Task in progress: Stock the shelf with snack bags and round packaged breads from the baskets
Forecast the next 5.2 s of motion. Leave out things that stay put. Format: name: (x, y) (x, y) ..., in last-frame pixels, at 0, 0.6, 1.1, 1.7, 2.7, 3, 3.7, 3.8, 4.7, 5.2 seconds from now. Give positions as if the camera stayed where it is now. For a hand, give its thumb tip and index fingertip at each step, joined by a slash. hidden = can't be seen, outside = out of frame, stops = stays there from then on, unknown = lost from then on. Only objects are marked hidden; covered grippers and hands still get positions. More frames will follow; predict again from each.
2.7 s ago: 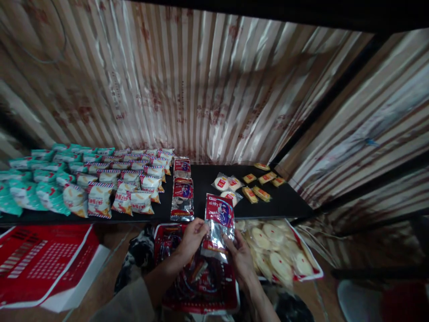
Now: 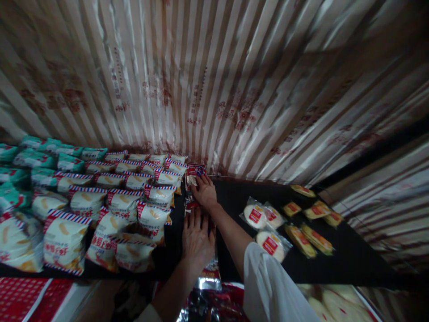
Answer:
red and silver snack bag: hidden hidden hidden hidden outside outside outside outside (236, 282) (216, 207)
left hand: (211, 230)/(208, 213) (213, 228)/(207, 213) (215, 230)/(209, 215) outside (211, 314)/(218, 316) outside outside outside (223, 317)/(218, 291) (208, 245)/(208, 223)
right hand: (193, 185)/(196, 177) (196, 187)/(196, 179) (237, 252)/(231, 237) outside/(231, 319) (232, 318)/(228, 299) outside outside outside outside/(249, 321) (223, 225)/(225, 211)

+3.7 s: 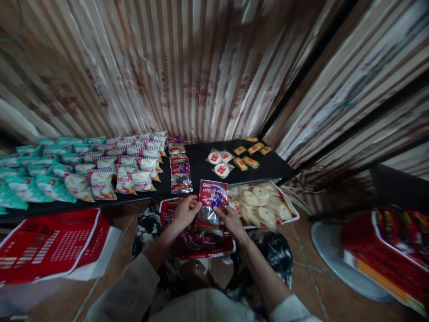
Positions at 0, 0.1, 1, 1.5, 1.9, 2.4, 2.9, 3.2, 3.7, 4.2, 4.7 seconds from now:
red and silver snack bag: (212, 205) (211, 204) (197, 180) (187, 153) (178, 143) stops
left hand: (200, 204)/(199, 199) (203, 212)/(202, 210) (191, 191)/(189, 186) (183, 170)/(182, 161) (181, 158)/(183, 152) (180, 155)/(181, 150) (179, 155)/(179, 150) (179, 154)/(179, 150) (178, 153)/(179, 148) (179, 153)/(182, 148) (197, 178)/(205, 174)
right hand: (214, 207)/(212, 207) (213, 206)/(212, 205) (200, 189)/(201, 188) (190, 159)/(194, 155) (183, 148)/(184, 145) (182, 145)/(182, 143) (181, 146)/(181, 146) (180, 146)/(182, 144) (180, 145)/(181, 145) (183, 145)/(183, 144) (204, 167)/(203, 163)

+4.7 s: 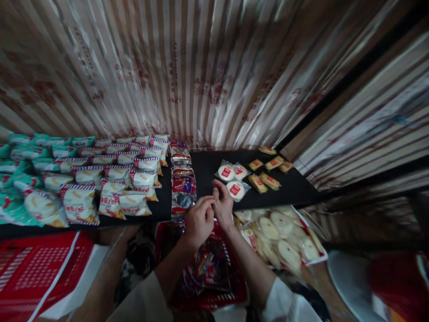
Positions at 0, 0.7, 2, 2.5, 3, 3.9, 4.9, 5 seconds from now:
red and silver snack bag: hidden (205, 263) (219, 268) (229, 270) (219, 266) (212, 255) (187, 189) (186, 185)
left hand: (207, 207)/(218, 203) (197, 281)/(200, 274) (199, 275)/(200, 264) (204, 259)/(202, 251) (198, 250)/(192, 239) (217, 250)/(214, 239) (184, 196)/(183, 195) (183, 191)/(182, 189)
right hand: (216, 189)/(213, 182) (214, 269)/(214, 254) (233, 264)/(225, 256) (256, 277)/(245, 270) (246, 273)/(238, 265) (221, 281)/(220, 249) (196, 193)/(197, 186) (194, 189)/(194, 184)

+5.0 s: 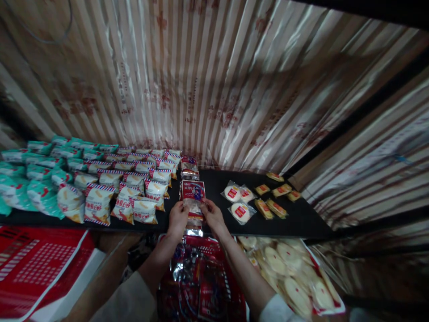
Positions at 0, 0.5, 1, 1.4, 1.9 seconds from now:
red and silver snack bag: (194, 199) (191, 193) (190, 190) (189, 186) (190, 183)
left hand: (190, 205)/(190, 203) (187, 198)/(189, 194) (186, 192)/(186, 189) (184, 194)/(185, 190) (185, 195)/(182, 188)
right hand: (201, 204)/(201, 200) (198, 195)/(197, 192) (197, 191)/(196, 188) stops

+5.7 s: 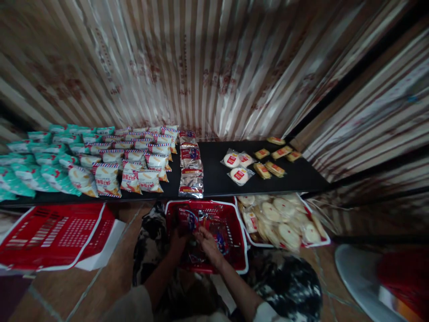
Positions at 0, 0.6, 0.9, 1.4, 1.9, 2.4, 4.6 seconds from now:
red and silver snack bag: (189, 224) (206, 220) (204, 201) (196, 165) (191, 155) stops
left hand: (193, 234)/(188, 227) (204, 231)/(201, 230) (201, 206)/(199, 203) (194, 179)/(188, 169) (188, 167)/(187, 160) (190, 170)/(187, 164) (187, 230)/(189, 231)
right hand: (195, 233)/(195, 237) (216, 233)/(214, 224) (214, 208)/(218, 196) (205, 171)/(209, 165) (200, 160)/(200, 156) (200, 165)/(200, 160) (197, 221)/(199, 223)

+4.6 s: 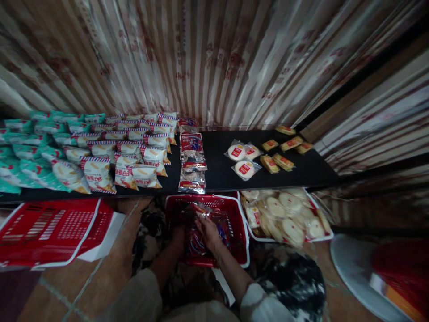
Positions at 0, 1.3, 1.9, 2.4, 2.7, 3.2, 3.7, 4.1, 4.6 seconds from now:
red and silver snack bag: (196, 216) (215, 248) (206, 227) (206, 193) (196, 180) (198, 211) (196, 193) (194, 187) (194, 186)
left hand: (187, 224)/(190, 225) (210, 237)/(219, 238) (211, 231)/(208, 219) (205, 200)/(196, 183) (191, 188)/(183, 173) (195, 216)/(189, 201) (194, 198)/(185, 187) (191, 189)/(183, 179) (188, 187)/(181, 178)
right hand: (198, 215)/(200, 218) (235, 255)/(228, 253) (224, 232)/(219, 218) (222, 196)/(218, 191) (220, 185)/(215, 182) (211, 211)/(208, 207) (209, 200)/(207, 197) (208, 196)/(207, 190) (211, 177)/(211, 174)

